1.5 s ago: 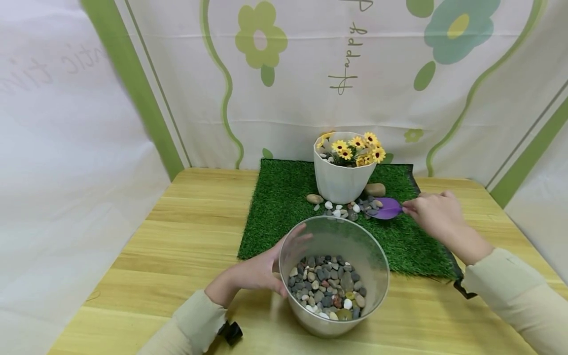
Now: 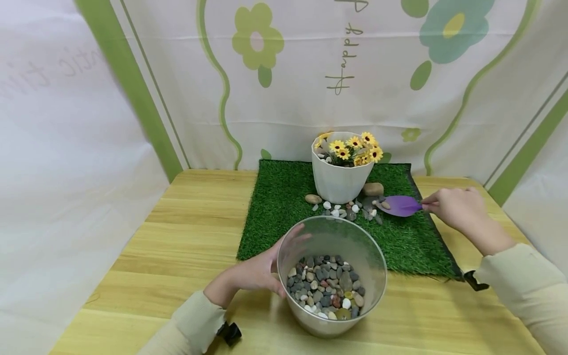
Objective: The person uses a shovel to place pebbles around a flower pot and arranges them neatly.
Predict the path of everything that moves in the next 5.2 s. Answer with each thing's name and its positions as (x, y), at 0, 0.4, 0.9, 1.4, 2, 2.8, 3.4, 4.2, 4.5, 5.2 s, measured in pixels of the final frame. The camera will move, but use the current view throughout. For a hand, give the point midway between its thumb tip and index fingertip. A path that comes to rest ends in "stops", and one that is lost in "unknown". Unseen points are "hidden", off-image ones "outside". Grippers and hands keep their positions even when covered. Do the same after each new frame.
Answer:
purple plastic shovel: (406, 206) (410, 203) (414, 199) (407, 199) (382, 197) (338, 250) (335, 254) (337, 251) (335, 270) (328, 272)
right hand: (426, 207) (432, 207) (439, 202) (433, 200) (417, 202) (363, 246) (372, 247) (366, 252) (366, 258) (355, 258)

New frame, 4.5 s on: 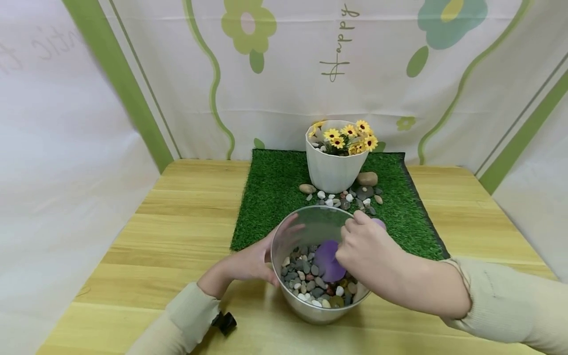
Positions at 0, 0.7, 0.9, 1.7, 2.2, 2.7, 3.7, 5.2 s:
purple plastic shovel: (330, 260) (322, 262) (321, 263) (319, 260) (322, 260) (328, 250) (334, 242) (342, 209)
scoop of gray pebbles: hidden hidden (302, 269) (296, 268) (298, 268) (305, 259) (309, 249) (313, 207)
right hand: (361, 249) (349, 248) (340, 253) (339, 251) (349, 250) (356, 242) (365, 235) (378, 208)

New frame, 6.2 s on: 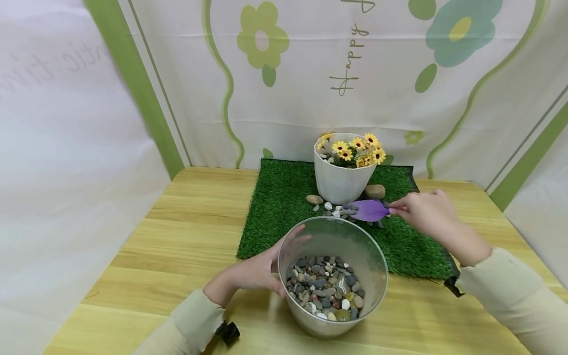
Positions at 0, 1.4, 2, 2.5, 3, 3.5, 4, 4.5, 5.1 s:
purple plastic shovel: (371, 210) (380, 202) (354, 222) (340, 247) (338, 253) (351, 283) (345, 287) (326, 276) (324, 264)
scoop of white, gray and tan pebbles: hidden hidden hidden hidden hidden hidden (325, 295) (305, 280) (300, 269)
right hand: (392, 211) (410, 203) (394, 221) (366, 227) (368, 245) (377, 262) (375, 266) (341, 269) (351, 252)

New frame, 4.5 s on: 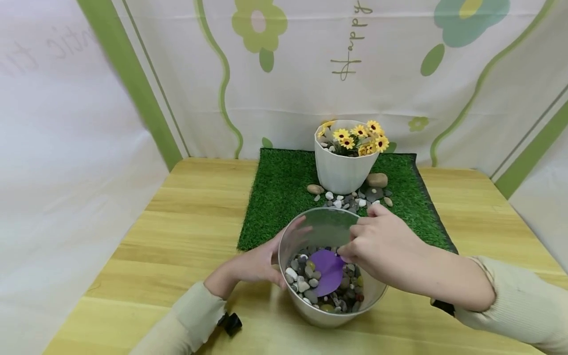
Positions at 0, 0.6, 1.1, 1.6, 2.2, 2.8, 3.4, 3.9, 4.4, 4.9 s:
purple plastic shovel: (328, 270) (326, 259) (330, 255) (341, 241) (348, 200) (337, 197) (341, 199) (348, 197) (361, 193) (355, 186)
scoop of white, gray and tan pebbles: (305, 275) (300, 265) (303, 259) (313, 243) (323, 197) (315, 195) (316, 202) stops
right hand: (342, 263) (353, 246) (363, 245) (376, 235) (384, 199) (358, 198) (362, 203) (377, 199) (386, 192) (390, 187)

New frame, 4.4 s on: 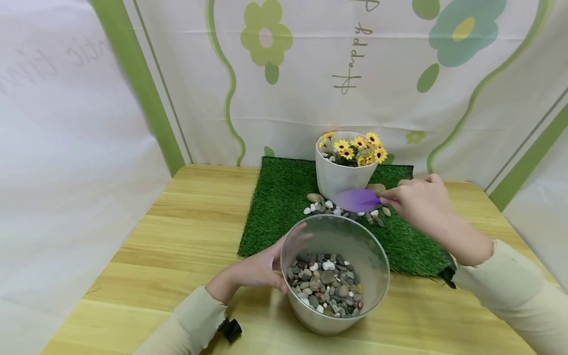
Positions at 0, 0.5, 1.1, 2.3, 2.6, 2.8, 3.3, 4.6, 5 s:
purple plastic shovel: (360, 200) (355, 193) (339, 258) (330, 264) (329, 261) (324, 264) (323, 266) (342, 258) (358, 243)
scoop of beige, gray and white pebbles: hidden hidden hidden hidden (307, 268) (304, 270) (298, 273) (311, 258) (327, 239)
right hand: (384, 200) (389, 194) (371, 254) (364, 258) (359, 254) (352, 259) (349, 261) (377, 255) (395, 245)

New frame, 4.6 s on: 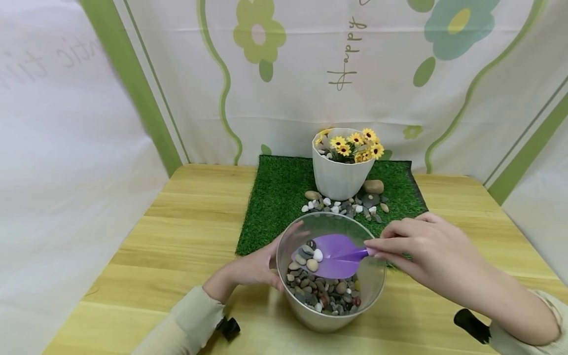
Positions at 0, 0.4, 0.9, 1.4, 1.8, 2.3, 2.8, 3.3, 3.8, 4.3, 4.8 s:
purple plastic shovel: (337, 256) (353, 241) (378, 211) (397, 200) (392, 214) (391, 216) (400, 206) (411, 203) (410, 201) (398, 190) (371, 195)
scoop of beige, gray and white pebbles: (307, 257) (323, 238) (347, 205) (370, 192) (369, 208) (368, 213) (374, 208) (373, 211) (373, 211) (373, 211) hidden
right hand: (372, 253) (391, 243) (421, 218) (430, 202) (416, 217) (412, 219) (423, 210) (436, 203) (439, 202) (429, 194) (412, 200)

